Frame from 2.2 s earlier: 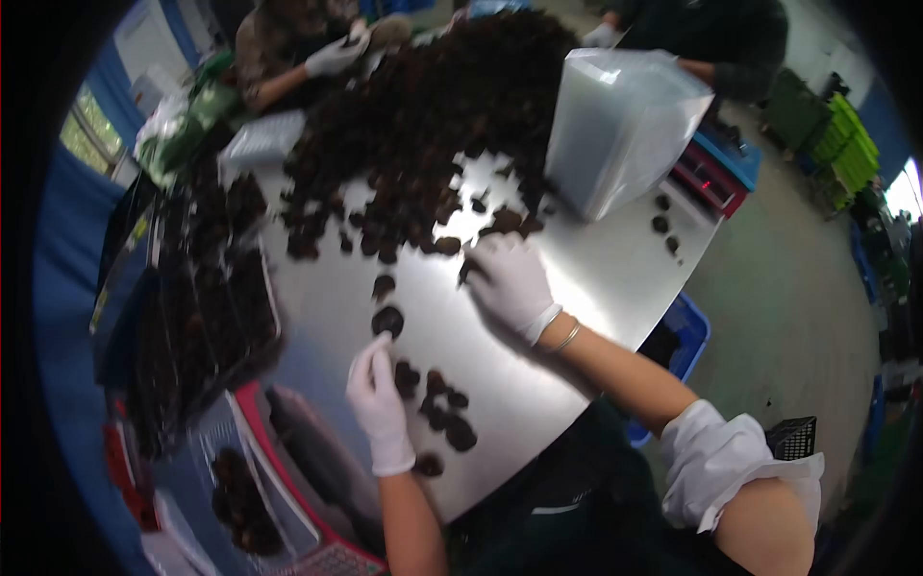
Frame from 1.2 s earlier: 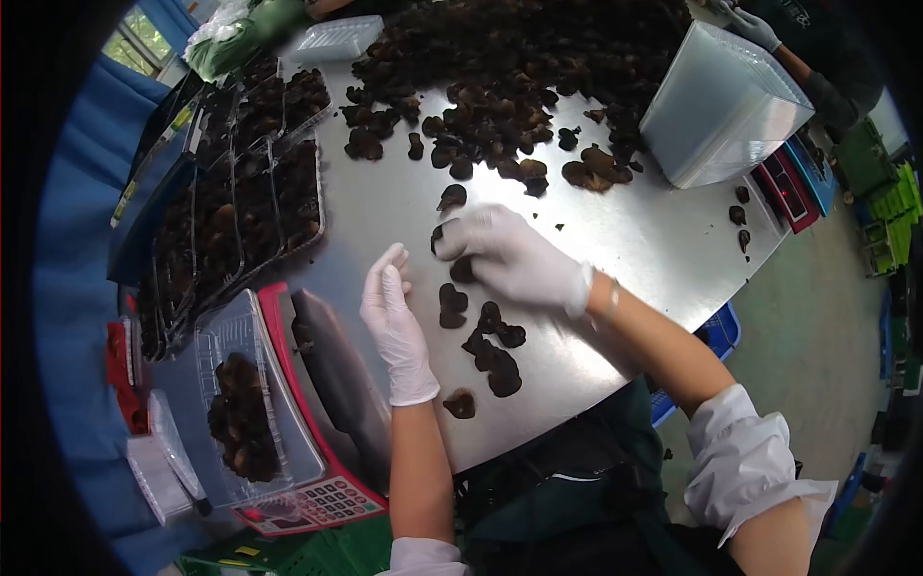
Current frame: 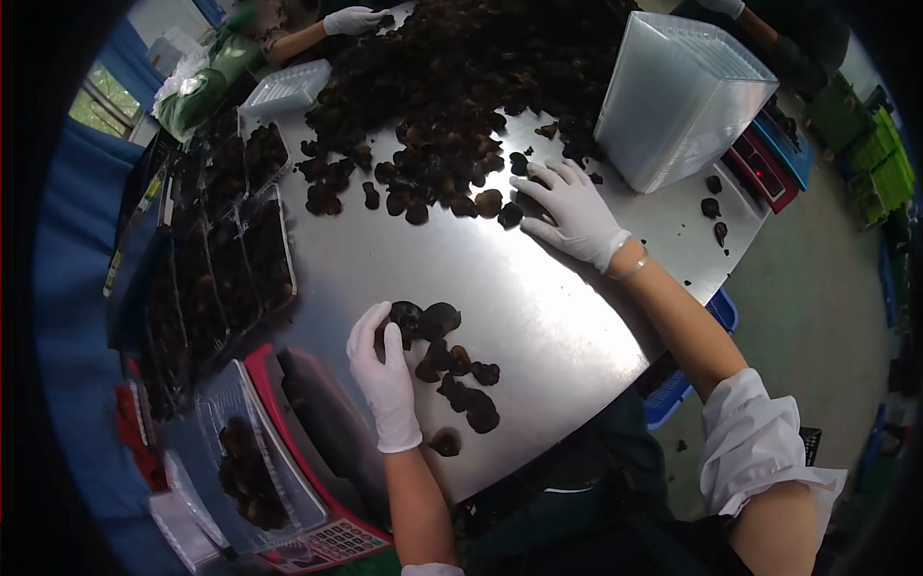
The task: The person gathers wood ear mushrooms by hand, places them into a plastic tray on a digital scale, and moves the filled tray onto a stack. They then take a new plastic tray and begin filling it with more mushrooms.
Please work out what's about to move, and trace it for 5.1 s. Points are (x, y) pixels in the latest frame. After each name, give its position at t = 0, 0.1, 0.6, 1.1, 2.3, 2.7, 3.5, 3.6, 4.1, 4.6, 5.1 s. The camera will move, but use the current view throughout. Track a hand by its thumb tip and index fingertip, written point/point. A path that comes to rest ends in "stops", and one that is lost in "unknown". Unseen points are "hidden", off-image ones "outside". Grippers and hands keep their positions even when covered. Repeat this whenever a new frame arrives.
handful of wood ear mushrooms: hidden hidden hidden hidden (491, 252) (540, 312) (519, 340) stops
left hand: (392, 325)/(387, 308) (392, 325)/(388, 306) (390, 324)/(387, 308) (394, 327)/(391, 311) (413, 338)/(415, 332) (403, 336)/(397, 325) (402, 342)/(383, 314) (396, 342)/(380, 315) (391, 340)/(383, 317) (373, 338)/(373, 316) (384, 336)/(383, 316)
right hand: (527, 216)/(517, 181) (534, 216)/(536, 198) (734, 272)/(742, 265) (696, 185)/(713, 167) (457, 222)/(456, 188) (530, 366)/(510, 323) (435, 299)/(434, 294) (472, 257)/(460, 248) (523, 247)/(514, 230) (478, 248)/(471, 231) (529, 263)/(522, 232)

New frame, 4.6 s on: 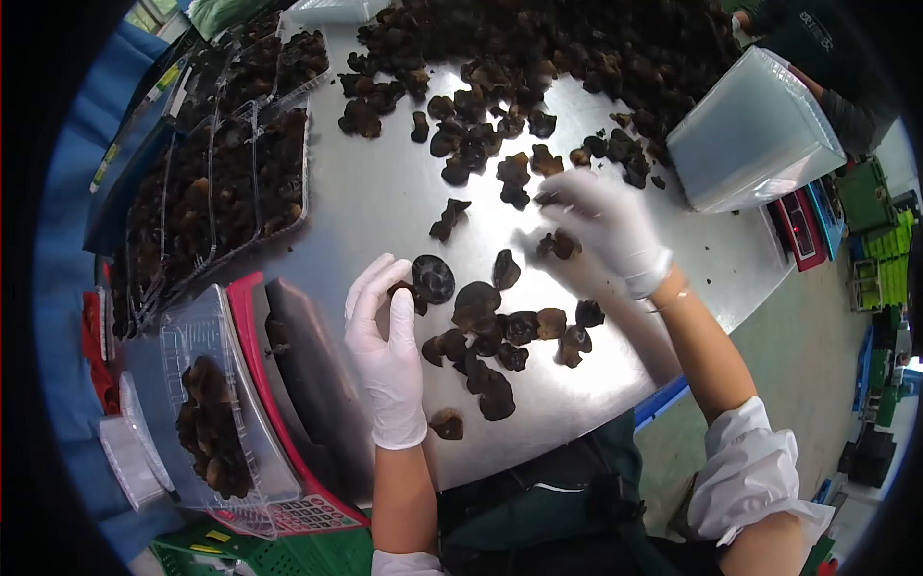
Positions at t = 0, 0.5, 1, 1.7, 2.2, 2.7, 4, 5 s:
handful of wood ear mushrooms: (554, 327) (554, 327) (552, 328) (508, 341) stops
left hand: (399, 292)/(404, 266) (410, 292)/(415, 268) (421, 285)/(418, 267) (405, 278)/(406, 259) (428, 288)/(418, 263) (423, 289)/(410, 262) (428, 289)/(433, 266) (406, 287)/(405, 261)
right hand: (548, 218)/(546, 197) (594, 250)/(593, 215) (587, 308)/(583, 277) (500, 294)/(483, 260) (460, 139)/(457, 104) (540, 221)/(536, 176) (556, 220)/(542, 199) (601, 225)/(608, 229)

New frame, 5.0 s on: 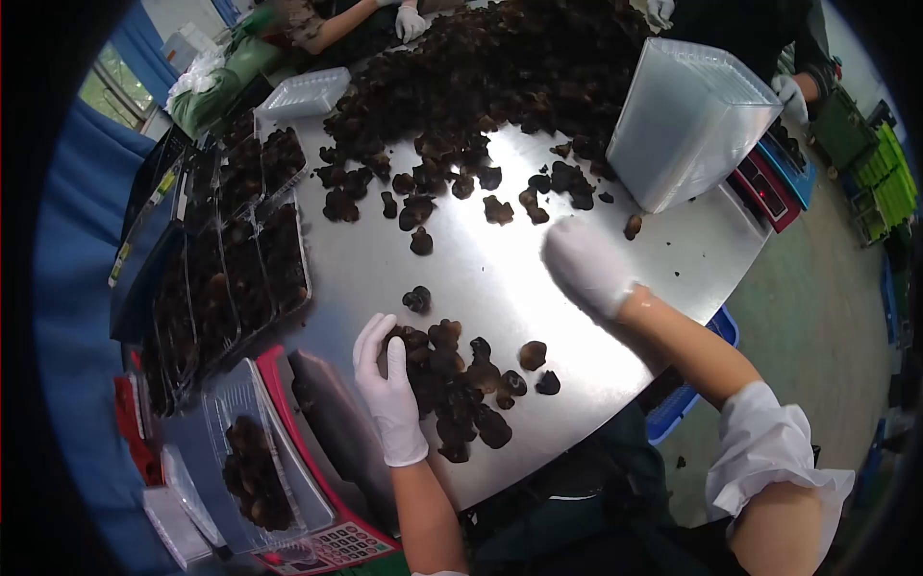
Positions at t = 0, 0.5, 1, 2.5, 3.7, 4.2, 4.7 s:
right hand: (554, 252)/(562, 254) (579, 177)/(573, 153) (570, 205)/(563, 172) (452, 120)/(479, 95) (449, 194)/(444, 183) (464, 356)/(438, 307) (434, 247)/(440, 226)

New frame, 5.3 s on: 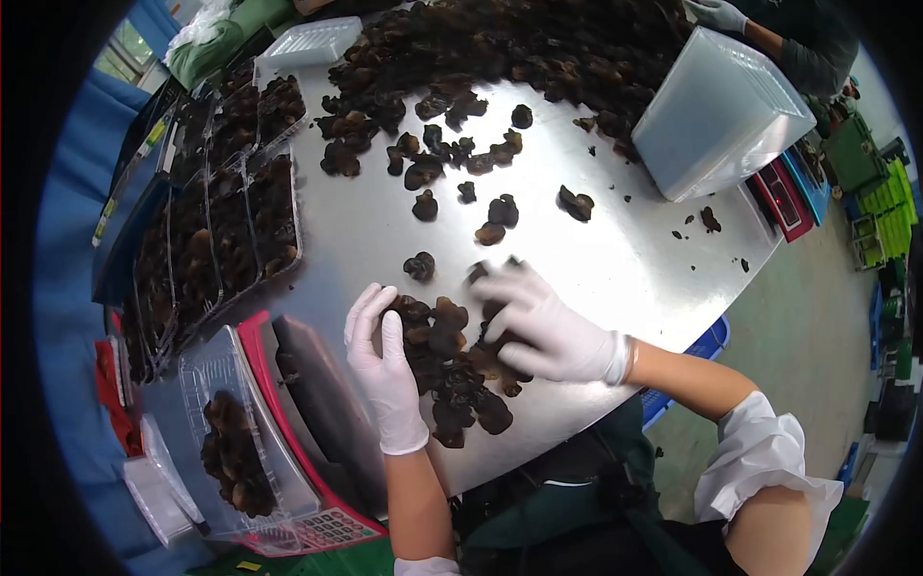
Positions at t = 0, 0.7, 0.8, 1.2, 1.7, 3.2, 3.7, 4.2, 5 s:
left hand: (392, 314)/(394, 292) (385, 311)/(387, 290) (383, 314)/(385, 295) (378, 312)/(381, 291) (375, 313)/(377, 291) (374, 314)/(376, 293) (376, 311)/(379, 293) (375, 311)/(378, 293) (465, 327)/(464, 298)
right hand: (506, 351)/(499, 335) (449, 239)/(430, 194) (430, 266)/(412, 214) (388, 145)/(383, 120) (455, 217)/(439, 177) (485, 264)/(465, 230) (422, 216)/(404, 189) (654, 235)/(663, 234) (544, 315)/(538, 315)

